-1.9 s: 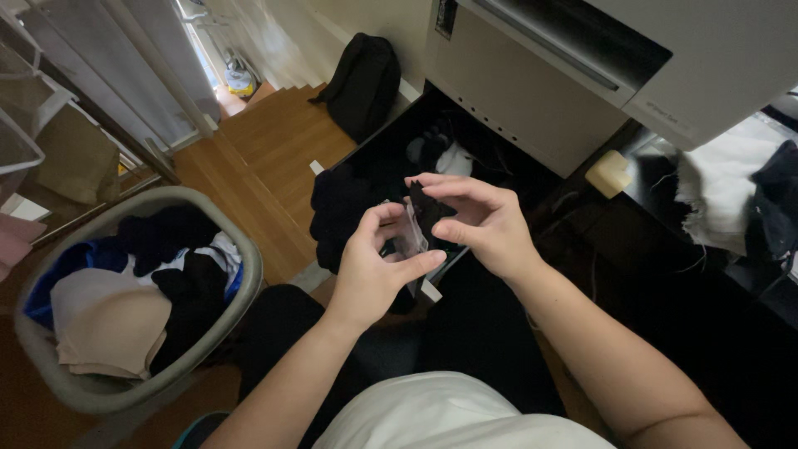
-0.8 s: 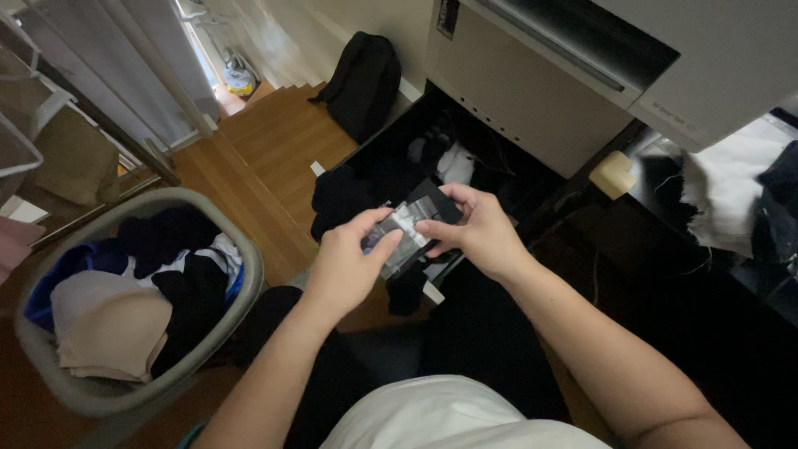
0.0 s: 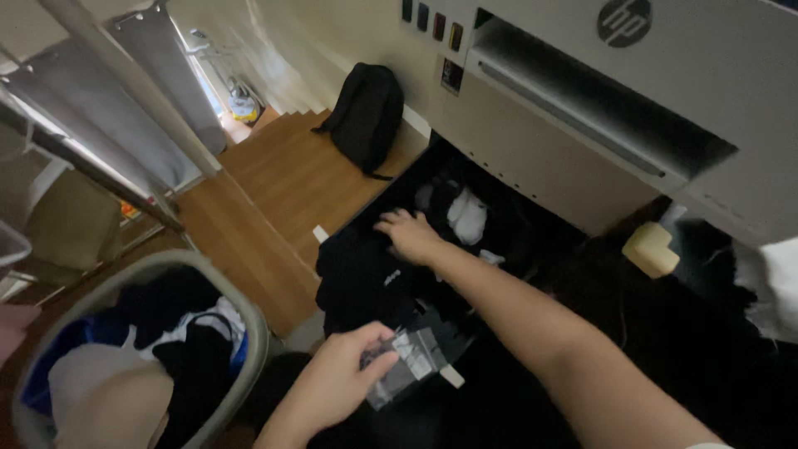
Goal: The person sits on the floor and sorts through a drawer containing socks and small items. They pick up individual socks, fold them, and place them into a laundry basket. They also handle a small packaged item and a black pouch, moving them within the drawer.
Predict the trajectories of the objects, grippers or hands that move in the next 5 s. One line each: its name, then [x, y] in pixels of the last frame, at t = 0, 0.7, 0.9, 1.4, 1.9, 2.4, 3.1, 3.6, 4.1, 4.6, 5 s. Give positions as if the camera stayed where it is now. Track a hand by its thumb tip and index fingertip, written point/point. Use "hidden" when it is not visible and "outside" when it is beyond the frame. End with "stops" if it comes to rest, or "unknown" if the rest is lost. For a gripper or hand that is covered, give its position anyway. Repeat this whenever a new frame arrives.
clear plastic packet with black card: [411, 358] [409, 356] [411, 357] [410, 353] [376, 302] [396, 305] hidden hidden hidden hidden hidden
black package with white square label: hidden hidden hidden hidden [431, 179] [439, 300] [444, 322] [442, 339] [432, 324] [402, 214] hidden
left hand: [396, 357]/[395, 350] [392, 353]/[397, 355] [397, 353]/[400, 352] [398, 349]/[403, 351] [366, 310]/[370, 308] [395, 318]/[390, 306] [434, 344]/[418, 315] [444, 349]/[430, 324] [430, 342]/[410, 320] [456, 381]/[454, 363] [452, 385]/[452, 370]
right hand: [393, 252]/[377, 229] [380, 273]/[379, 268] [367, 273]/[358, 260] [380, 276]/[385, 272] [434, 190]/[437, 170] [436, 281]/[436, 257] [439, 316]/[456, 271] [432, 324]/[439, 288] [426, 314]/[424, 297] [426, 217]/[404, 199] [380, 256]/[362, 246]

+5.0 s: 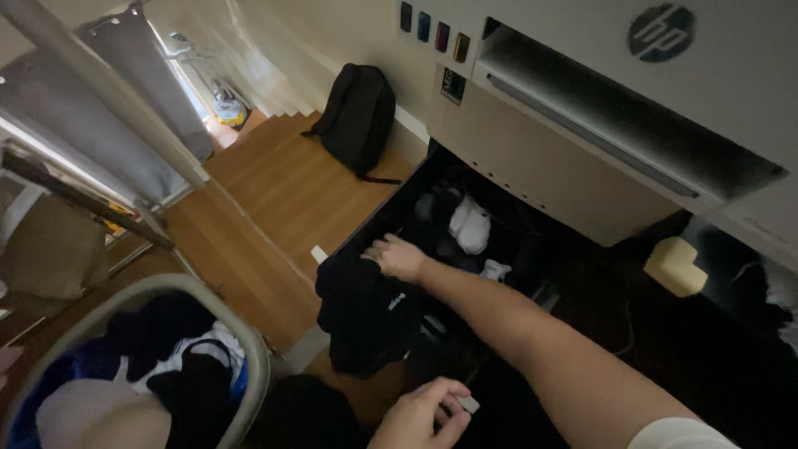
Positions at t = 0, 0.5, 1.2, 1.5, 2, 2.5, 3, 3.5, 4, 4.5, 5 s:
left hand: [466, 415]/[465, 398] [459, 404]/[460, 394] [463, 410]/[463, 399] [464, 412]/[466, 398] [470, 417]/[472, 405] [478, 422]/[477, 406] stops
right hand: [382, 269]/[363, 259] [387, 281]/[368, 270] [390, 274]/[387, 271] [408, 243]/[414, 217] [419, 255]/[421, 237] [425, 304]/[422, 296] [431, 236]/[433, 218] [446, 264]/[444, 256] [437, 289]/[424, 269] [432, 236]/[428, 214] [441, 241]/[436, 219]

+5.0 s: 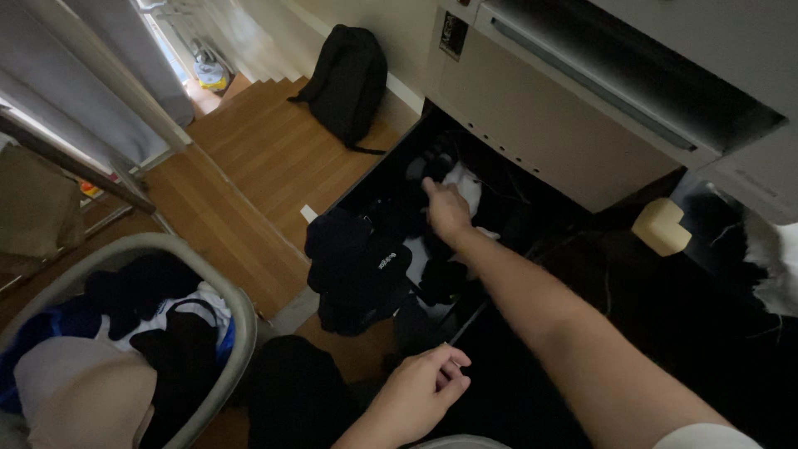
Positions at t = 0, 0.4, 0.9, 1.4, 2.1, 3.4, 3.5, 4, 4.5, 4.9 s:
black sock with white lettering: [365, 276] [365, 276] [365, 276] [365, 276] [385, 279] [442, 338] [441, 345] [442, 342] [512, 372] [503, 376]
plain black ankle sock: hidden hidden hidden hidden hidden [387, 317] [363, 304] [349, 311] [375, 327] [414, 336]
left hand: [466, 380]/[468, 369] [465, 382]/[464, 369] [467, 383]/[467, 367] [472, 390]/[470, 371] [325, 296]/[322, 292] [348, 296]/[356, 271] [314, 293]/[333, 262] [284, 293]/[337, 249] [323, 319]/[378, 273] [392, 337]/[381, 341]
right hand: [432, 211]/[428, 188] [425, 206]/[411, 182] [441, 309]/[424, 280] [428, 276]/[432, 271] [389, 241]/[388, 243] [451, 324]/[455, 308] [447, 330]/[446, 316] [450, 317]/[450, 298] [541, 357]/[533, 348] [510, 368]/[516, 355]

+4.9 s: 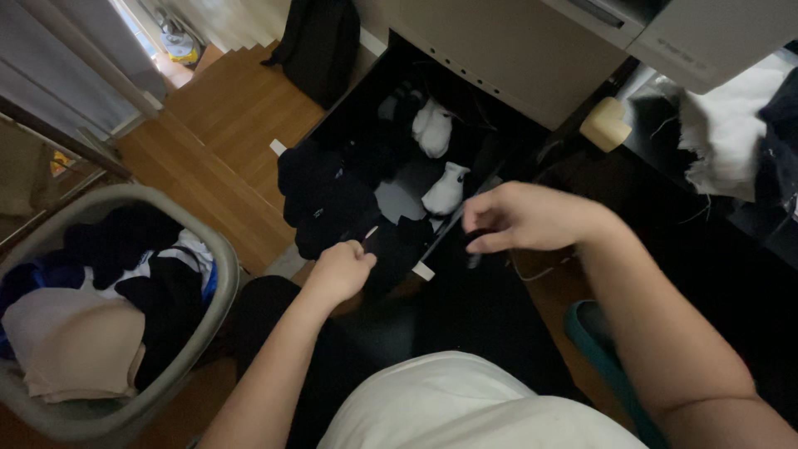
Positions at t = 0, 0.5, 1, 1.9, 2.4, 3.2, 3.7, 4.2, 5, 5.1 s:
black sock with white lettering: [465, 259] [416, 253] [412, 248] [412, 248] [412, 248] [412, 248] [412, 248] hidden hidden hidden
black sock with small white logo: [332, 215] [332, 215] [332, 215] [332, 215] [332, 215] [332, 215] [335, 212] [407, 263] [404, 256] [405, 252]
black sock with grey print: hidden hidden hidden hidden hidden hidden hidden [355, 215] [339, 219] [339, 222]
left hand: [372, 257]/[362, 264] [411, 278]/[409, 261] [409, 285]/[408, 261] [417, 290]/[413, 258] [419, 296]/[412, 265] [418, 288]/[417, 263] [290, 205]/[287, 203] [329, 241]/[313, 237] [329, 241]/[323, 226] [330, 242]/[333, 234]
right hand: [471, 253]/[477, 243] [413, 229]/[418, 221] [408, 234]/[401, 226] [431, 169]/[423, 145] [391, 221]/[390, 215] [383, 200]/[383, 205] [348, 198]/[359, 193] [411, 235]/[412, 231] [422, 220]/[422, 208] [423, 213]/[423, 204]

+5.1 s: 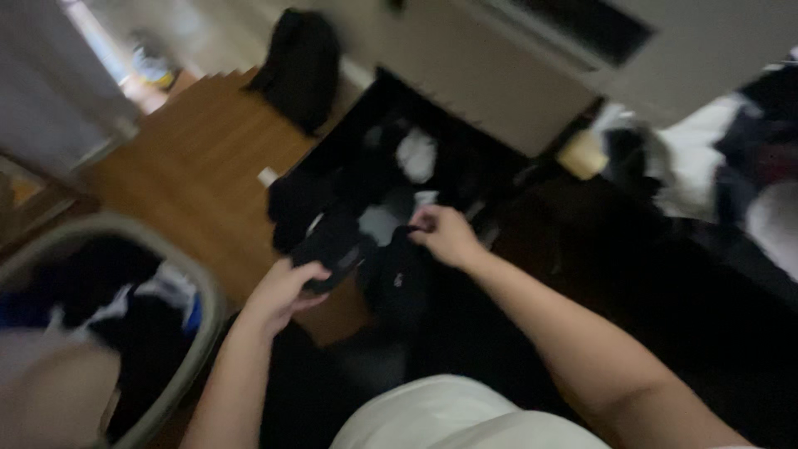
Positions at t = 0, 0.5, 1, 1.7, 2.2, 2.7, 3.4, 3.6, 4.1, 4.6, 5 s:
black sock with small white logo: [398, 277] [391, 294] [391, 294] [391, 294] [391, 294] [391, 294] [391, 294] [391, 294] hidden hidden hidden
black sock with grey print: [332, 249] [329, 250] [399, 223] [470, 232] [458, 234] [444, 238] [444, 241] [442, 241] [431, 288] [483, 327] [484, 330]
charcoal black sock: hidden hidden hidden [340, 242] [334, 246] [325, 226] [328, 233] [330, 231] [395, 282] [440, 268] [442, 268]
left hand: [324, 270]/[326, 261] [323, 261]/[333, 251] [368, 281]/[374, 260] [313, 265]/[317, 265] [324, 264]/[326, 263] [312, 240]/[328, 214] [274, 247]/[311, 195] [279, 243]/[319, 192] [405, 279]/[419, 261] [422, 338]/[417, 243] [421, 344]/[419, 246]
right hand: [414, 238]/[414, 229] [403, 238]/[408, 233] [419, 198]/[406, 185] [481, 204]/[478, 199] [464, 211]/[469, 206] [450, 220]/[459, 190] [456, 214]/[443, 185] [456, 217]/[443, 193] [441, 268]/[418, 263] [497, 227]/[480, 245] [499, 230]/[479, 247]

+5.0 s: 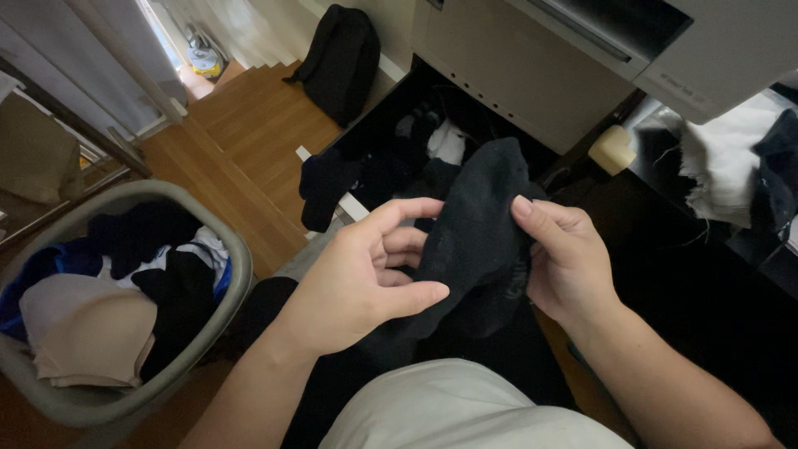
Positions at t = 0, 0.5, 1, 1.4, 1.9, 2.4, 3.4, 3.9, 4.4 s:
black sock with grey print: [501, 299] [513, 284] [467, 205] [469, 207] [464, 209] [465, 207] [481, 224] [465, 200] [741, 159]
charcoal black sock: [466, 237] [480, 240] [482, 291] [487, 298] [486, 299] [488, 300] [365, 222] hidden hidden
left hand: [443, 294]/[447, 209] [462, 302]/[457, 249] [515, 348]/[514, 315] [495, 339]/[507, 316] [482, 326]/[507, 306] [486, 328]/[509, 307] [347, 201]/[356, 209] [459, 269]/[472, 226] [366, 197]/[372, 186]
right hand: [524, 206]/[503, 220] [523, 204]/[506, 218] [478, 231]/[471, 247] [474, 235]/[467, 251] [468, 237]/[463, 254] [470, 237]/[467, 255] [511, 195]/[487, 197] [466, 257]/[459, 217] [766, 180]/[787, 152]

